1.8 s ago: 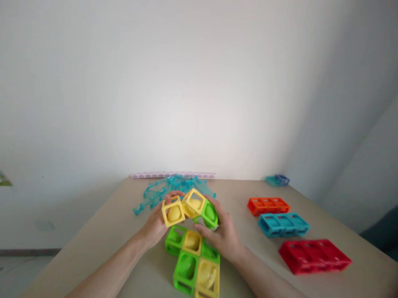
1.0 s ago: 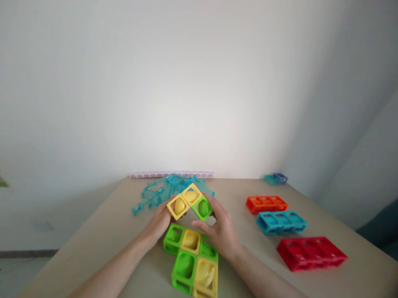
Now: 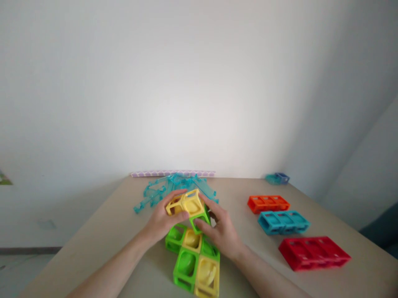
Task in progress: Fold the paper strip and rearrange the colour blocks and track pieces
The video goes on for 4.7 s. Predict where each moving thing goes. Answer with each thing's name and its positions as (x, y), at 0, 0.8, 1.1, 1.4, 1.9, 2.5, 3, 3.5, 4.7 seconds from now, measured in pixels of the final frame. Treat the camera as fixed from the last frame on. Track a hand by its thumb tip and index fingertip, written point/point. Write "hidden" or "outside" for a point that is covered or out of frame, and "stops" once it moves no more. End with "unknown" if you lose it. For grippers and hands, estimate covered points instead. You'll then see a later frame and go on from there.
yellow cube block cluster: (186, 204) (186, 206) (187, 207) (186, 207) (185, 208) (187, 210) (187, 208) (179, 203) (174, 199)
green cube block cluster: (186, 264) (186, 264) (186, 264) (185, 267) (187, 249) (189, 247) (187, 247) (180, 233) (180, 243)
single green cube block: (200, 220) (212, 221) (211, 218) (210, 214) (209, 208) stops
left hand: (189, 212)/(186, 190) (188, 209)/(187, 197) (190, 210)/(188, 198) (189, 208)/(187, 198) (186, 206)/(186, 199) (191, 216)/(190, 210) (194, 223)/(191, 209) (186, 210)/(183, 205) (176, 208)/(179, 198)
right hand: (198, 220)/(199, 194) (216, 230)/(200, 218) (194, 241)/(195, 239) (195, 234)/(198, 240) (199, 218)/(201, 228) (200, 217)/(203, 227) (198, 220)/(198, 221) (196, 260)/(202, 252) (195, 228)/(209, 244)

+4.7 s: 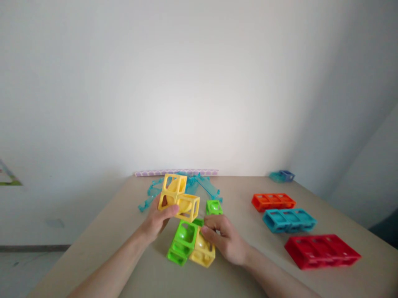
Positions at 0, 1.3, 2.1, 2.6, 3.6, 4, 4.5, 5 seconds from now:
yellow cube block cluster: (178, 197) (200, 223) (195, 220) (177, 204) (179, 201) (193, 204) (191, 209) (192, 209)
green cube block cluster: (185, 240) (204, 264) stops
single green cube block: (214, 209) (214, 209) (214, 209) (214, 209) (195, 228) (192, 229) stops
left hand: (180, 206)/(182, 197) (199, 236)/(201, 208) (197, 225)/(197, 207) (176, 194)/(178, 192) (177, 191)/(179, 191) (189, 204)/(190, 191) (189, 203)/(185, 191) (191, 207)/(185, 185)
right hand: (200, 226)/(214, 242) (213, 201)/(214, 218) (194, 239)/(198, 204) (201, 220)/(200, 206) (198, 238)/(193, 227) (201, 220)/(200, 207) stops

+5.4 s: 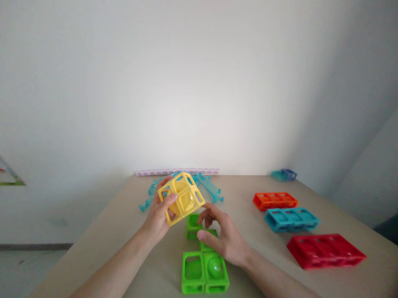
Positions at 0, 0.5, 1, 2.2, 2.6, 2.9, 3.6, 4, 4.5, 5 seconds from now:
yellow cube block cluster: (182, 199) (185, 198) (192, 203) (196, 205) (192, 206) (192, 206) (191, 210) (191, 211) (198, 195) (198, 192)
left hand: (177, 193)/(170, 177) (182, 194)/(174, 179) (188, 201)/(182, 185) (193, 208)/(187, 191) (195, 217)/(190, 192) (195, 214)/(191, 193) (187, 198)/(185, 191) (187, 199)/(186, 191) (189, 202)/(184, 185) (191, 213)/(180, 188)
right hand: (198, 233)/(198, 206) (194, 225)/(196, 210) (198, 222)/(197, 217) (211, 207)/(206, 199) (209, 214)/(205, 200) (208, 214)/(204, 201) (202, 232)/(204, 204) (202, 233)/(205, 205) (211, 205)/(209, 195) (203, 218)/(221, 183)

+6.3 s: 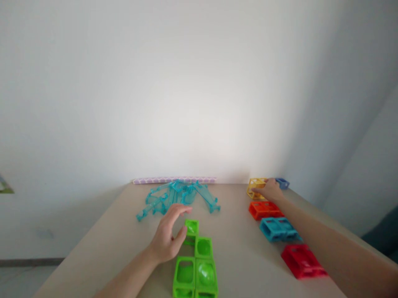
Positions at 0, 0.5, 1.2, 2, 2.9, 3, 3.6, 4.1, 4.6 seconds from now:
green cube block cluster: (197, 270) (195, 267) (202, 262) (202, 256) (200, 241) (198, 240) (198, 235) (197, 245) (195, 241)
single green cube block: (191, 231) (193, 225) (193, 217) (182, 212) (190, 223) (189, 221) (191, 218) (198, 202) (203, 205)
left hand: (187, 226)/(193, 210) (194, 230)/(196, 214) (193, 224)/(190, 206) (185, 208)/(183, 200) (199, 229)/(197, 215) (198, 225)/(196, 214) (197, 236)/(193, 208) (192, 229)/(196, 221) (196, 237)/(196, 217)
right hand: (253, 186)/(263, 178) (198, 217)/(199, 227) (201, 228)/(208, 237) (200, 226)/(205, 227) (205, 229)/(199, 209) (202, 228)/(199, 210) (203, 222)/(203, 211) (208, 215)/(213, 202) (215, 211)/(217, 200)

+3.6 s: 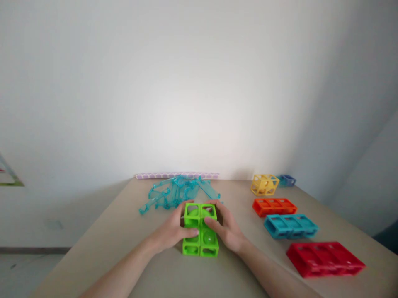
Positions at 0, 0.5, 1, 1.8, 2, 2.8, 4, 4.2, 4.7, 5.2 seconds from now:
green cube block cluster: (200, 230) (200, 240) (197, 236) (191, 210) (190, 206) (180, 191) (199, 220) (199, 221) (198, 221) (224, 185)
single green cube block: (193, 214) (200, 197) (205, 200) hidden hidden hidden hidden hidden hidden hidden
left hand: (200, 232)/(196, 203) (195, 224)/(198, 216) (199, 232)/(198, 212) (193, 209)/(194, 203) (192, 208)/(192, 200) (184, 200)/(183, 195) (201, 227)/(200, 210) (201, 227)/(200, 210) (200, 225)/(201, 213) (192, 208)/(191, 195)
right hand: (205, 217)/(205, 207) (210, 211)/(216, 198) (217, 206)/(220, 195) (209, 215)/(214, 190) (202, 228)/(208, 194) (199, 232)/(203, 197) (202, 225)/(201, 214) (202, 228)/(202, 214) (202, 228)/(200, 222) (220, 198)/(222, 197)

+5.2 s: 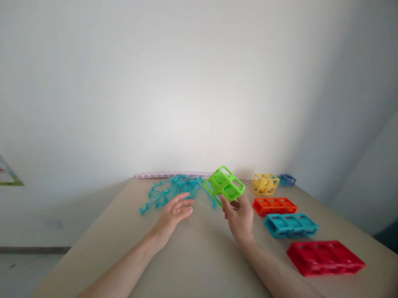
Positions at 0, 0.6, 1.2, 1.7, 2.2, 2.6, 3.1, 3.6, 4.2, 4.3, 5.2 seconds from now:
green cube block cluster: (225, 185) (241, 185) stops
left hand: (192, 207)/(191, 195) (191, 207)/(194, 200) (187, 204)/(189, 199) (186, 202)/(186, 201) (187, 205)/(188, 202) (190, 206)/(189, 194) (190, 204)/(190, 196) (190, 205)/(191, 196) (190, 206)/(192, 197) (190, 206)/(193, 198) (191, 207)/(194, 200)
right hand: (221, 198)/(222, 196) (232, 199)/(233, 193) unknown

